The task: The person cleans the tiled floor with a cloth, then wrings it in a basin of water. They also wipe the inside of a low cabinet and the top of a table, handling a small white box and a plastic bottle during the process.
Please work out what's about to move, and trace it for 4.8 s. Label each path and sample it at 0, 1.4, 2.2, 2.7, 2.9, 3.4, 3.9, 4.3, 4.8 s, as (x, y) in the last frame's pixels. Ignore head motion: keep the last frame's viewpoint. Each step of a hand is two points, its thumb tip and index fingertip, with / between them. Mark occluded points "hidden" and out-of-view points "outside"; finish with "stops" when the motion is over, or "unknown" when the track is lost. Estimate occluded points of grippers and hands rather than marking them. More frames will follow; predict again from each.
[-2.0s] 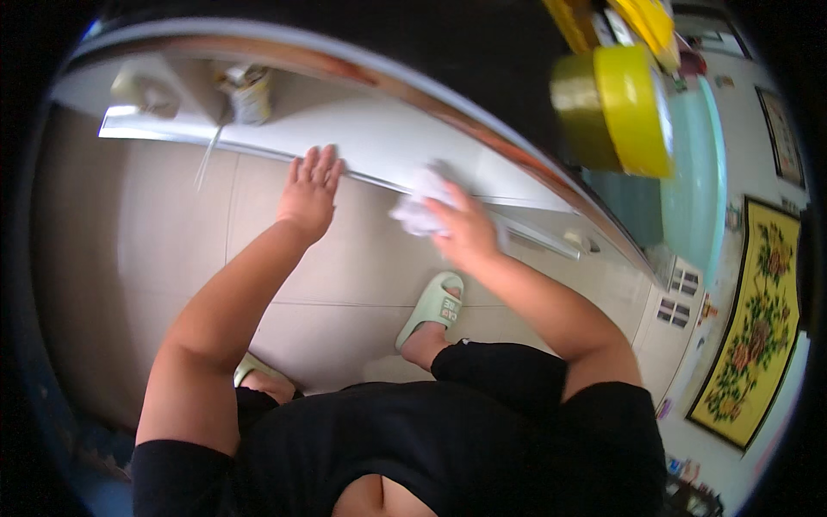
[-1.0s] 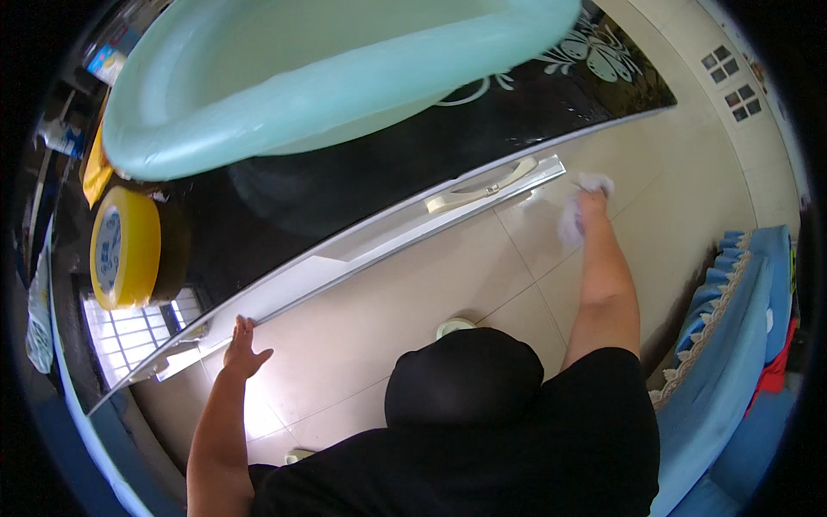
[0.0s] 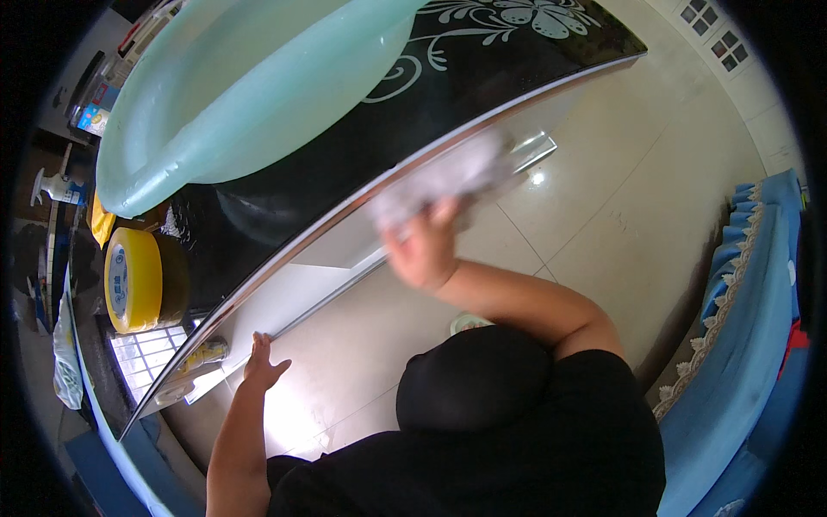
pale lavender cloth: (439, 181) (625, 40) (495, 107) (619, 92) (438, 224) (543, 149) (466, 223) (384, 302) (510, 170)
right hand: (386, 226)/(399, 194) outside (533, 160)/(546, 118) (577, 88)/(584, 104) (377, 217)/(386, 187) (560, 122)/(578, 104) (449, 209)/(456, 223) (380, 281)/(371, 283) (538, 79)/(545, 100)

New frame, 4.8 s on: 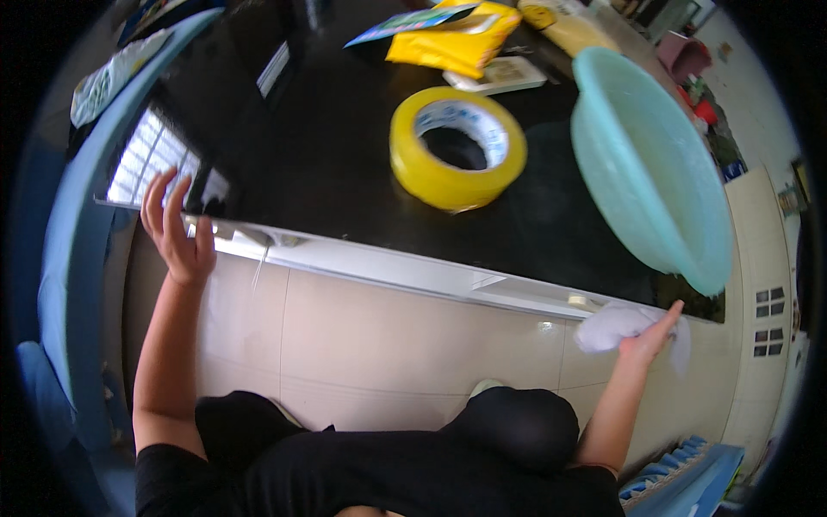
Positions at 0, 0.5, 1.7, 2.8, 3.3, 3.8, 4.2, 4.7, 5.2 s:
pale lavender cloth: (623, 328) (617, 337) (555, 355) (300, 252) (231, 280) (392, 361) (343, 353) (300, 326) (217, 279)
left hand: (202, 209)/(190, 175) (218, 215)/(208, 162) unknown
right hand: (680, 306)/(663, 309) (688, 292)/(679, 279) (563, 352)/(571, 344) (283, 269)/(281, 244) (234, 306)/(217, 300) (413, 362)/(401, 368) (353, 326)/(347, 326) (359, 251)/(348, 229) (370, 251)/(355, 220)

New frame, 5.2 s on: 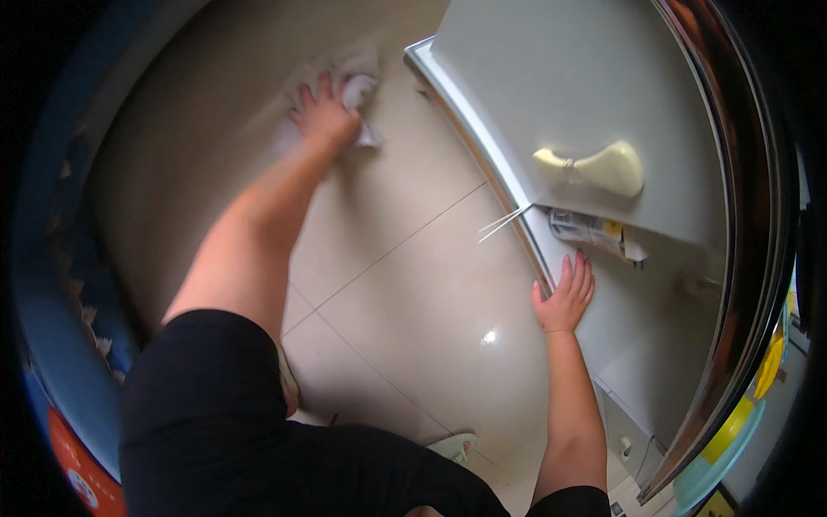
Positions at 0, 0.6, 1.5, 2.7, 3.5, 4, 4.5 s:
pale lavender cloth: (336, 103) (365, 122) (479, 316) (437, 281) (320, 121) (214, 201) (475, 311)
left hand: (355, 115)/(347, 83) (345, 151)/(369, 138) (453, 349)/(476, 338) (427, 326)/(432, 309) (327, 124)/(315, 91) (227, 197)/(193, 198) (451, 338)/(454, 305)

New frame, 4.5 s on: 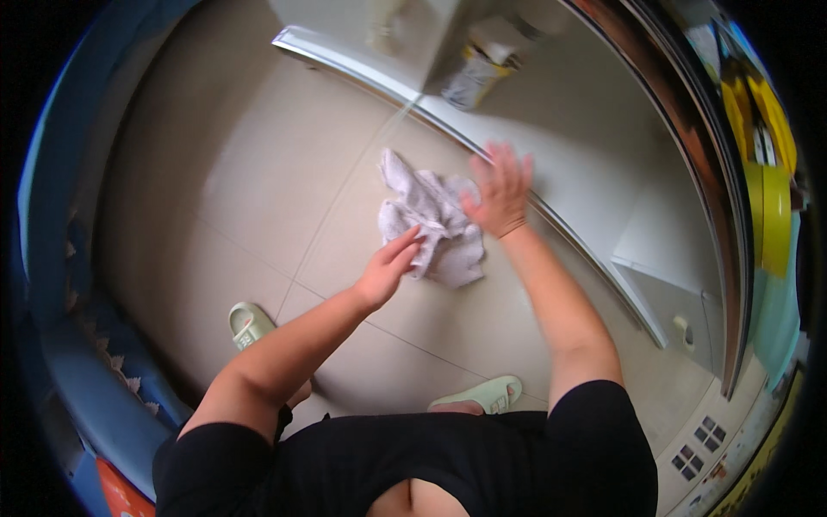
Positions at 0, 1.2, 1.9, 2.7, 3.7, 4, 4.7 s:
pale lavender cloth: (433, 224) (568, 258) (524, 267) (271, 277) (494, 289) (518, 308) (604, 346)
left hand: (415, 257)/(414, 229) (372, 319)/(367, 260) (372, 322)/(355, 271) (262, 233)/(269, 232) (313, 311)/(285, 297) (371, 311)/(359, 293) (395, 326)/(388, 303)
right hand: (460, 197)/(469, 160) (543, 234)/(559, 236) (546, 310)/(546, 283) (301, 298)/(274, 275) (489, 326)/(462, 308) (510, 326)/(499, 307) (596, 351)/(609, 341)

